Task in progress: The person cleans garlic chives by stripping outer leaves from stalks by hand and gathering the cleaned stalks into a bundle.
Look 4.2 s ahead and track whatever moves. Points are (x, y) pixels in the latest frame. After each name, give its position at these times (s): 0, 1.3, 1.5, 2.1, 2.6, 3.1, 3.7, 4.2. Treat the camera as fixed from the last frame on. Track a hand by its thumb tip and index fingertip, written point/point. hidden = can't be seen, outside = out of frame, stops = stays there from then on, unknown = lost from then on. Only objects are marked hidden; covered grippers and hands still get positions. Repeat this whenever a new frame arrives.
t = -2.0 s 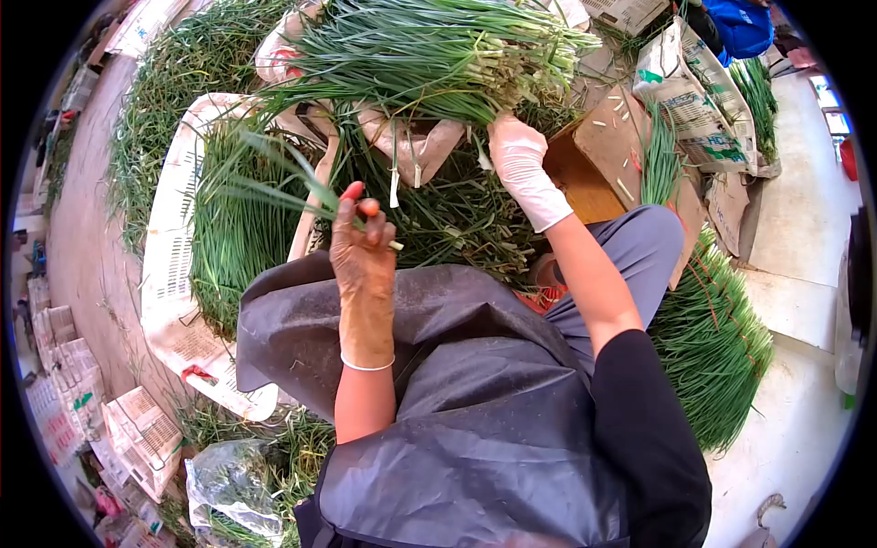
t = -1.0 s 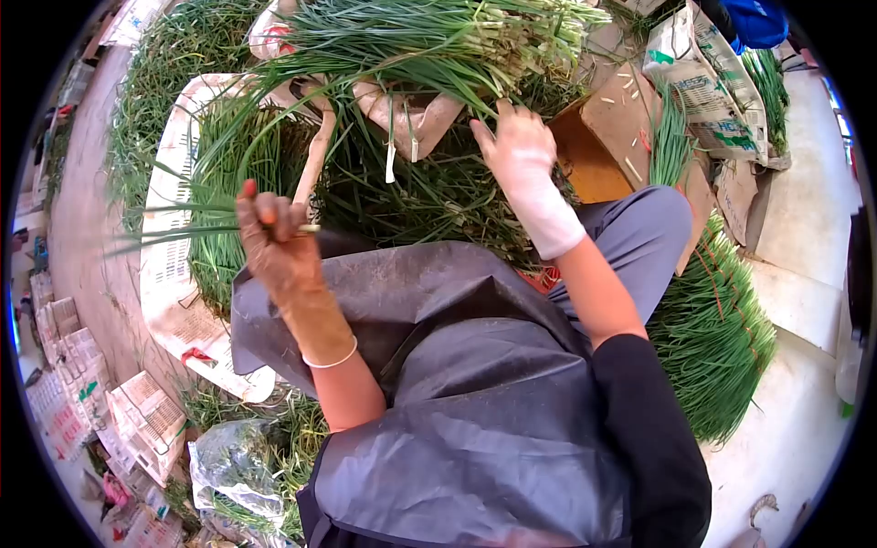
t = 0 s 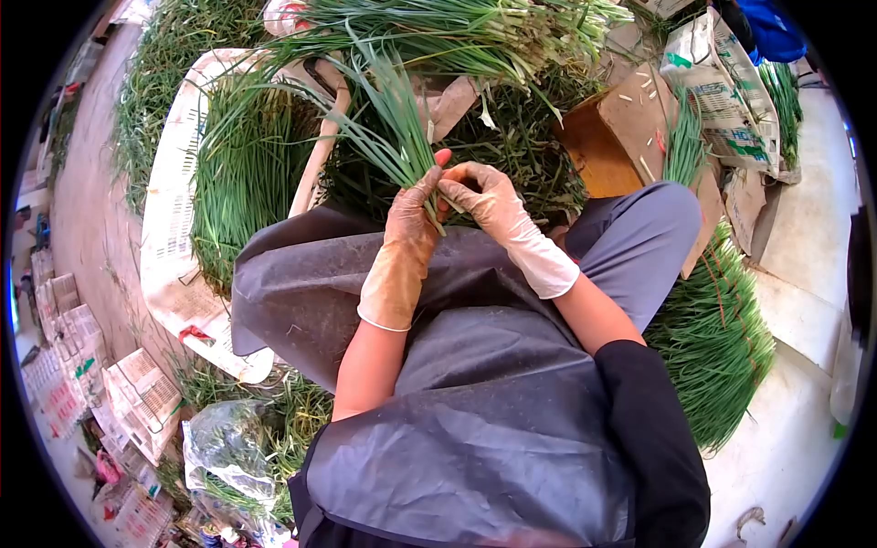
bunch of garlic chives: (407, 153) (343, 162) (380, 162) (288, 170) (310, 162) (357, 154) (267, 177) (233, 203)
left hand: (435, 166)/(446, 156) (395, 159)/(398, 161) (424, 172)/(424, 176) (315, 168)/(330, 159) (348, 163)/(358, 161) (404, 169)/(403, 166) (342, 161)/(342, 158) (286, 175)/(295, 168)
right hand: (442, 185)/(444, 188) (464, 130)/(472, 127) (436, 194)/(443, 193) (476, 38)/(487, 25) outside (436, 188)/(434, 176) (481, 23)/(484, 19) unknown

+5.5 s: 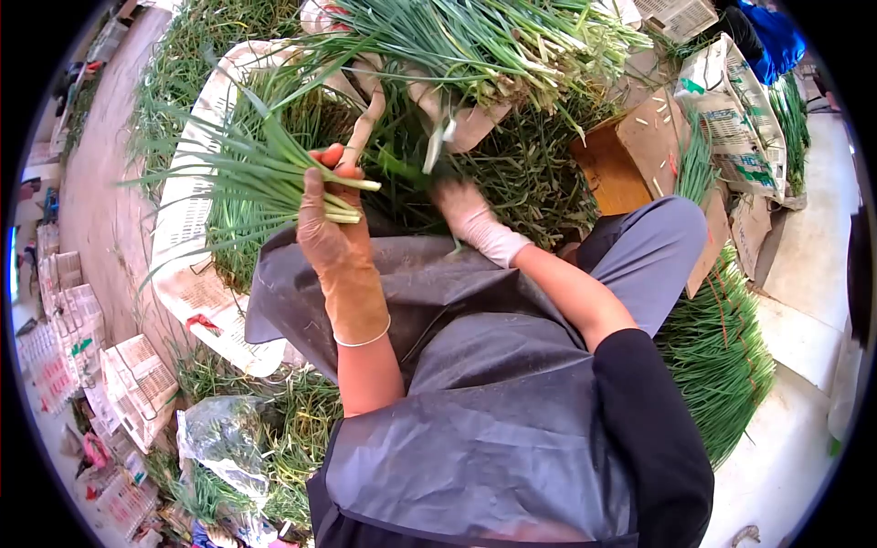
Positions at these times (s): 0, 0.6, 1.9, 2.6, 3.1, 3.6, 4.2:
bunch of garlic chives: (271, 181) (336, 170) (392, 167) (391, 165) (384, 167) (297, 162) (387, 156)
left hand: (306, 174)/(316, 156) (374, 166)/(379, 169) (448, 168)/(452, 165) (444, 174)/(442, 171) (438, 177)/(438, 180) (341, 166)/(348, 159) (444, 164)/(452, 159)
right hand: (446, 208)/(431, 179) (540, 45)/(546, 44) (485, 157)/(484, 168) (454, 179)/(464, 174) (455, 181)/(465, 178) (512, 221)/(513, 214) (501, 155)/(499, 134)

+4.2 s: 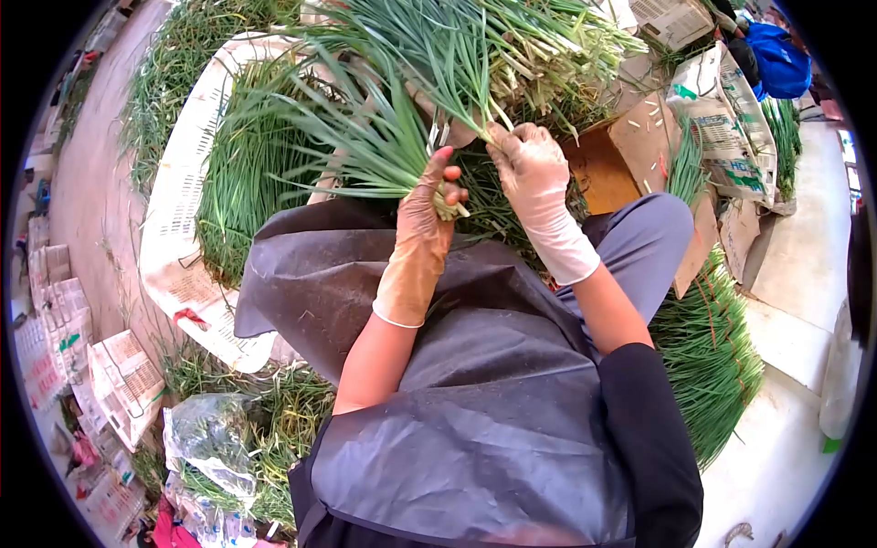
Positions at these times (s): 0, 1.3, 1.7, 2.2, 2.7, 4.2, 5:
bunch of garlic chives: (384, 148) (392, 148) (399, 147) (363, 136) (368, 149) (290, 162) (303, 162)
left hand: (440, 157)/(448, 153) (437, 161)/(445, 158) (457, 162)/(458, 163) (420, 150)/(424, 144) (417, 158)/(434, 164) (337, 158)/(349, 145) (357, 156)/(359, 149)
right hand: (497, 150)/(495, 130) (462, 149)/(454, 153) (475, 159)/(468, 144) (465, 132)/(464, 143) (425, 187)/(437, 184) (497, 166)/(497, 143) (458, 107)/(486, 118)

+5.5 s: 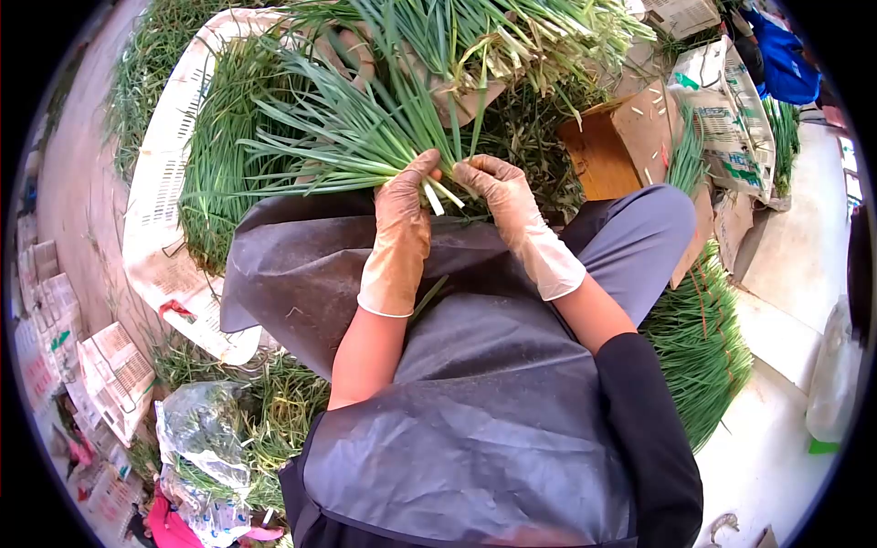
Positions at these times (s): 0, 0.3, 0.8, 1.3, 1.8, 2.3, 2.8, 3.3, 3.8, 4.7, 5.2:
bunch of garlic chives: (367, 140) (331, 137) (358, 128) (332, 138) (361, 132) (339, 137) (348, 139) (358, 130) (338, 133) (315, 147) (359, 131)
left hand: (432, 154)/(426, 152) (398, 145)/(391, 143) (427, 152)/(420, 146) (406, 147)/(399, 140) (422, 148)/(418, 134) (405, 145)/(399, 138) (427, 154)/(416, 140) (423, 146)/(417, 142) (387, 145)/(395, 141) (369, 140)/(369, 140) (419, 137)/(415, 135)
right hand: (455, 173)/(453, 175) (507, 173)/(497, 185) (437, 172)/(444, 168) (479, 123)/(484, 130) (442, 149)/(438, 157) (495, 109)/(488, 118) (451, 146)/(451, 151) (438, 148)/(438, 138) (434, 154)/(426, 139) (472, 39)/(485, 34) (436, 153)/(442, 159)

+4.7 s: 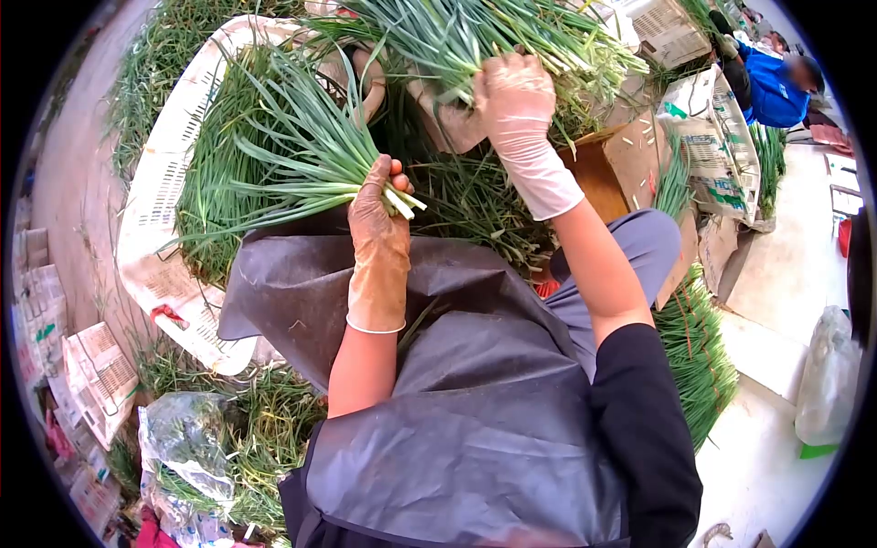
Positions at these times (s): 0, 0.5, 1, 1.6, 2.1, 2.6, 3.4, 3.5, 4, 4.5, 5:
bunch of garlic chives: (329, 162) (372, 150) (361, 154) (343, 138) (328, 140) (275, 179) (334, 149) (318, 151) (362, 152) (319, 154) (341, 146)
left hand: (382, 160)/(381, 160) (428, 160)/(424, 158) (419, 164)/(416, 160) (445, 160)/(428, 148) (438, 158)/(433, 167) (375, 170)/(381, 166) (402, 168)/(403, 171) (382, 159)/(379, 159) (430, 173)/(429, 172) (410, 151)/(414, 162) (432, 166)/(428, 160)
right hand: (484, 71)/(497, 67) (445, 177)/(449, 182) (523, 218)/(536, 201) (454, 179)/(454, 173) (469, 198)/(471, 191) (446, 215)/(427, 194) (417, 152)/(433, 158) (432, 123)/(456, 133) (449, 194)/(455, 194) (487, 172)/(476, 171) (445, 162)/(444, 160)

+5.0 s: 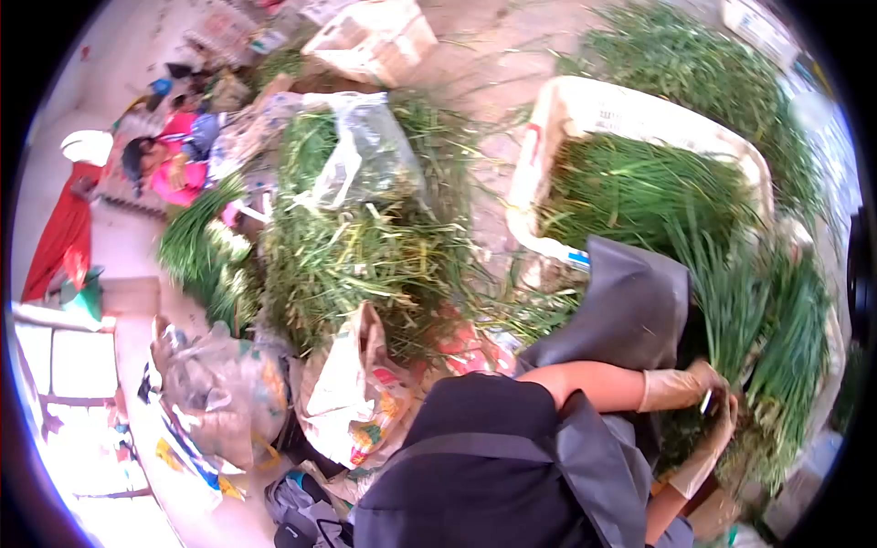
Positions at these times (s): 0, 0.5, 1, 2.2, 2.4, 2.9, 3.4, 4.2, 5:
bunch of garlic chives: (726, 315) (732, 319) (729, 325) (716, 306) (717, 309) (729, 318) (736, 328) (732, 311) (749, 317)
left hand: (725, 386)/(725, 380) (717, 379)/(716, 360) (723, 373)/(721, 374) (724, 343)/(720, 340) (724, 348)/(721, 347) (733, 362)/(730, 363) (735, 377)/(735, 373) (736, 360)/(738, 355) (741, 358)/(747, 352)
right hand: (723, 391)/(722, 389) (789, 399)/(789, 403) (733, 375)/(723, 377) (763, 398)/(760, 401) (761, 403)/(763, 403) (766, 417)/(755, 410) (722, 403)/(737, 397) (691, 438)/(688, 445) (739, 416)/(727, 405)

